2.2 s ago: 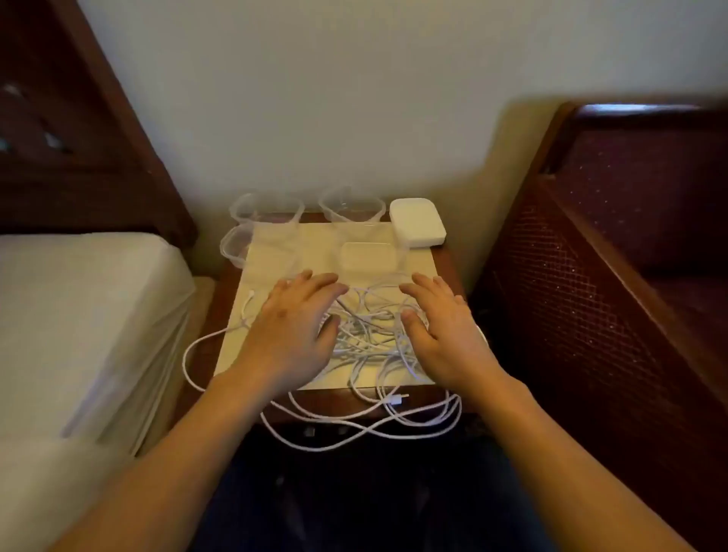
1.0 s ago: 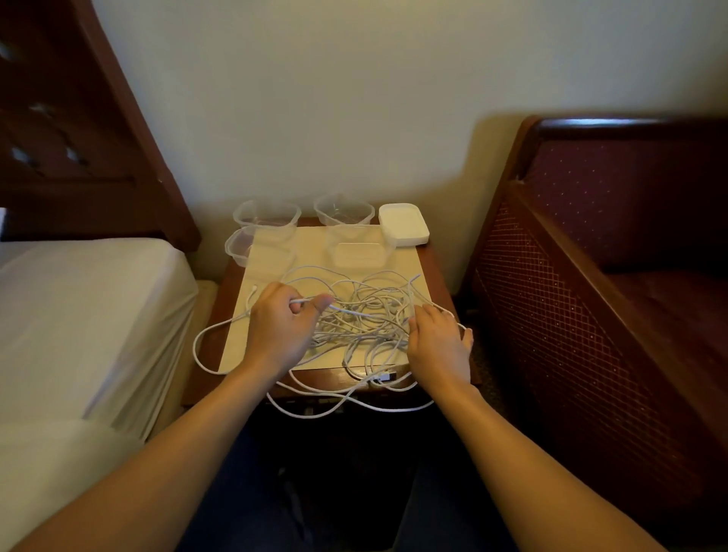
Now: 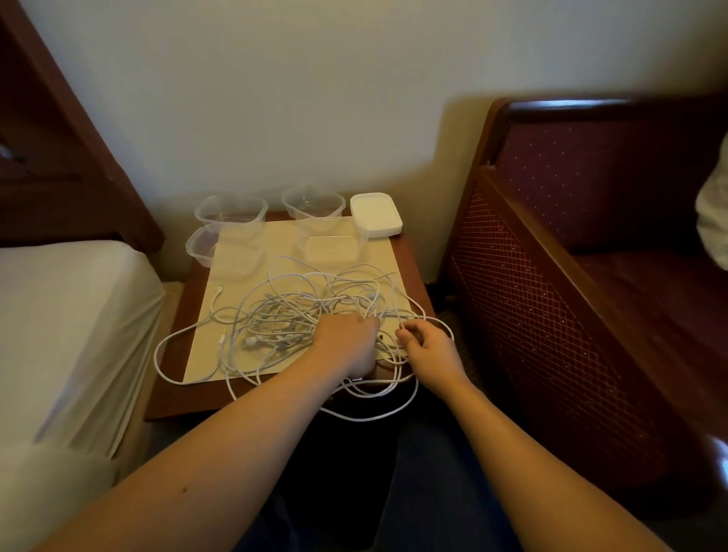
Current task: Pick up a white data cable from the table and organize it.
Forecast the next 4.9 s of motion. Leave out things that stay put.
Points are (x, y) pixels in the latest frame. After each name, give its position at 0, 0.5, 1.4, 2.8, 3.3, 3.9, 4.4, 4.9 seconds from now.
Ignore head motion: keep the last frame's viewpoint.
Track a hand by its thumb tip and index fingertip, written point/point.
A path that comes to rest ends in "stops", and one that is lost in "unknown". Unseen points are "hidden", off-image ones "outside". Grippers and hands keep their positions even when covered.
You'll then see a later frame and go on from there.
white data cable: (355, 336) (363, 294) (346, 274) (380, 232) (399, 226) (290, 143) (307, 202) (305, 239)
left hand: (365, 340)/(370, 324) (322, 261)/(330, 266) (265, 230)/(281, 228) (317, 211)/(330, 190) (293, 285)/(323, 271) (177, 85)/(191, 88) (278, 104)/(293, 125) (258, 260)/(281, 263)
right hand: (400, 330)/(398, 328) (395, 325)/(390, 326) (361, 334)/(360, 299) (288, 274)/(296, 247) (358, 236)/(345, 240) (320, 298)/(327, 285) (253, 251)/(263, 237) (311, 243)/(306, 240)

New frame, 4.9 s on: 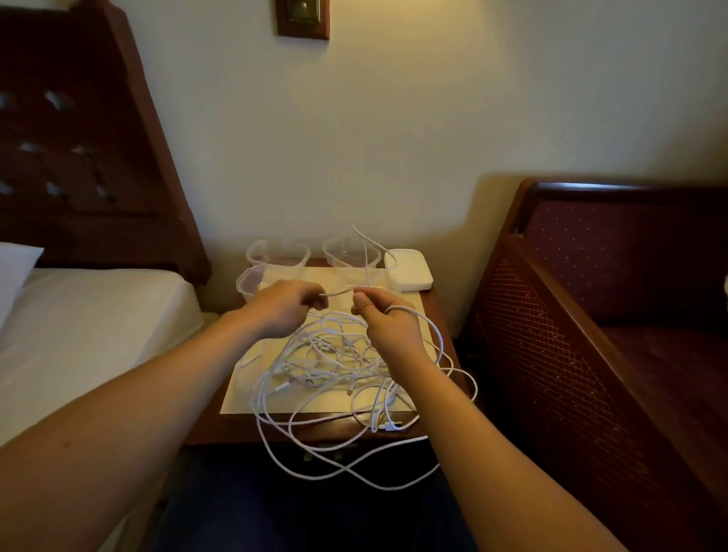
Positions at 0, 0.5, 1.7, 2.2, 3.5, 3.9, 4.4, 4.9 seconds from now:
white data cable: (350, 289) (309, 175) (323, 214) (349, 323) (413, 373) (420, 349) (386, 363) (412, 334)
left hand: (305, 303)/(325, 308) (255, 114)/(252, 79) (262, 168)/(279, 164) (309, 311)/(333, 293) (389, 370)/(389, 386) (397, 376)/(401, 369) (380, 339)/(371, 326) (377, 355)/(391, 374)
right hand: (359, 294)/(353, 290) (355, 309)/(355, 313) (341, 364)/(344, 366) (335, 372)/(358, 395) (417, 326)/(387, 303) (412, 300)/(399, 289) (379, 330)/(366, 378) (426, 276)/(378, 270)

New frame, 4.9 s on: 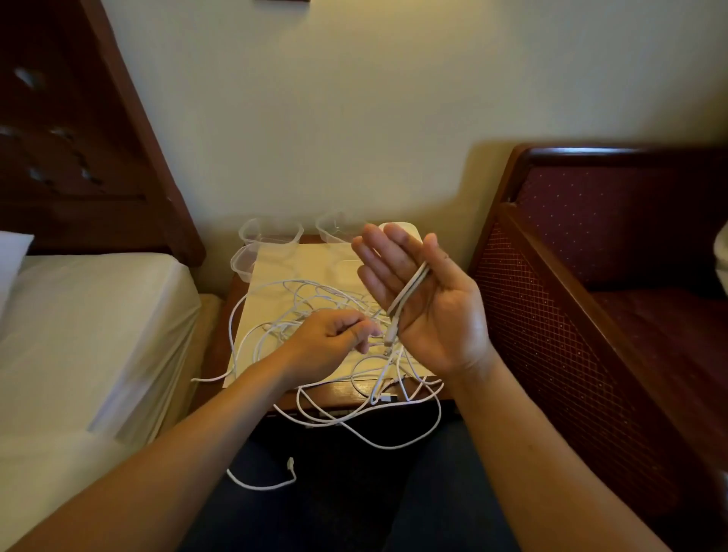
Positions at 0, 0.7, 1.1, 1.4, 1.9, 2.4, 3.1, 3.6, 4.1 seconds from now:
white data cable: (403, 300) (384, 331) (398, 289) (399, 276) (374, 299) (402, 252) (368, 294) (386, 246) (391, 245)
left hand: (371, 323)/(384, 340) (378, 312)/(362, 299) (373, 312)/(382, 326) (373, 324)/(378, 331) (358, 257)/(353, 265) (366, 303)/(378, 310) (353, 267)/(359, 276) (366, 285)/(380, 273) (342, 280)/(359, 277)
right hand: (414, 243)/(367, 239) (373, 298)/(361, 361) (416, 235)/(367, 236) (372, 274)/(371, 261) (378, 256)/(356, 287) (374, 246)/(362, 256) (374, 243)/(359, 257) (392, 208)/(373, 201) (405, 212)/(377, 209)

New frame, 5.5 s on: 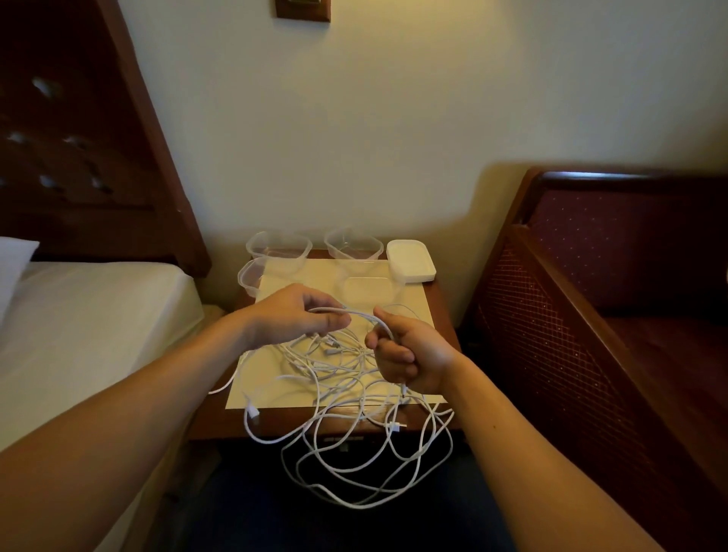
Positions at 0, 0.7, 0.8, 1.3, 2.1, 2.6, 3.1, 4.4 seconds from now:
white data cable: (378, 326) (381, 345) (388, 340) (418, 323) (374, 380) (377, 373) (371, 381) (362, 367)
left hand: (354, 317)/(353, 319) (364, 315)/(376, 324) (372, 330)/(385, 346) (380, 357)/(374, 367) (370, 335)/(383, 344) (354, 354)/(378, 348) (349, 345)/(368, 359) (347, 335)/(360, 339)
right hand: (375, 308)/(369, 347) (380, 295)/(350, 313) (394, 293)/(365, 303) (394, 311)/(373, 332) (386, 318)/(368, 381) (375, 328)/(374, 373) (366, 339)/(368, 380) (363, 360)/(377, 358)

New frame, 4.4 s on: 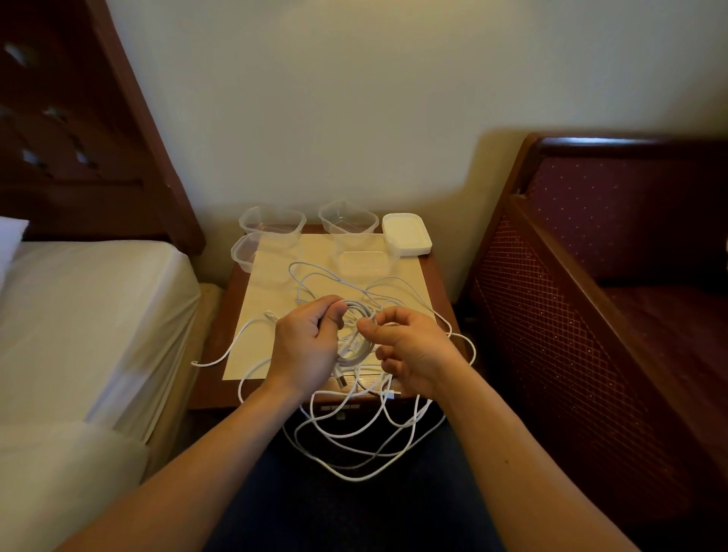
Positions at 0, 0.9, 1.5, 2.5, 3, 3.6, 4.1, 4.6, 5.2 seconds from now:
white data cable: (354, 333) (354, 326) (352, 335) (356, 343) (351, 349) (352, 352) (354, 344) (359, 347) (366, 337)
left hand: (339, 303)/(352, 306) (336, 293)/(352, 305) (337, 302)/(354, 305) (333, 324)/(343, 320) (327, 322)/(339, 320) (327, 320)/(352, 331) (344, 356)/(355, 333) (334, 347)/(359, 336) (340, 324)/(354, 335)
right hand: (355, 326)/(369, 325) (365, 320)/(364, 330) (383, 360)/(360, 347) (375, 329)/(372, 351) (371, 335)/(369, 358) (371, 338)/(370, 359) (372, 333)/(374, 358) (376, 335)/(377, 356) (381, 328)/(375, 338)

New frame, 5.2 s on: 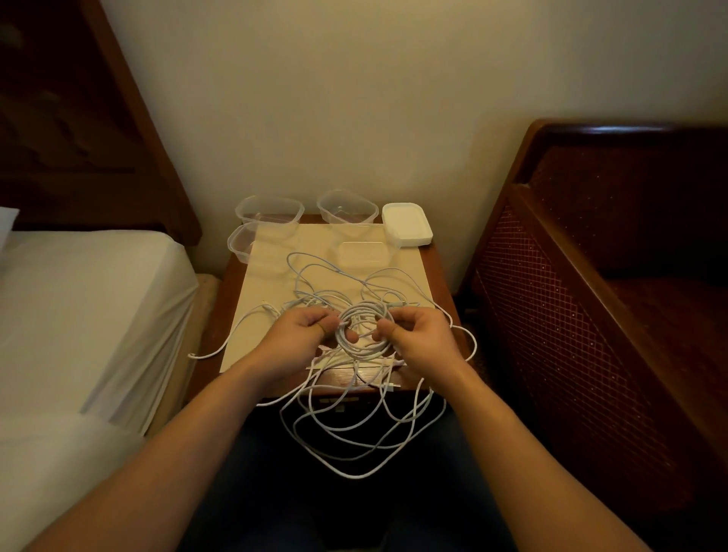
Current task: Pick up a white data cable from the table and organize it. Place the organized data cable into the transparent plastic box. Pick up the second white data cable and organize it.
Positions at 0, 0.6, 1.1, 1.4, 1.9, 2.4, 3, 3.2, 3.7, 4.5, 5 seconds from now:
white data cable: (365, 330) (357, 312) (349, 286) (344, 280) (353, 271) (372, 239) (367, 245) stops
left hand: (338, 317)/(353, 328) (332, 298)/(351, 302) (324, 270)/(341, 276) (327, 267)/(339, 271) (311, 248)/(308, 242) (337, 290)/(320, 258) (333, 294)/(321, 274) (333, 293)/(321, 275) (333, 294)/(321, 276) (332, 295)/(323, 285) (355, 321)/(353, 314)
right hand: (381, 320)/(374, 331) (374, 304)/(362, 309) (366, 280)/(356, 285) (358, 277)/(346, 279) (366, 263)/(362, 272) (383, 231)/(383, 234) (372, 236)/(377, 240) (379, 238)/(380, 234) (381, 236)/(379, 229) (370, 254)/(377, 244) (413, 280)/(414, 273)

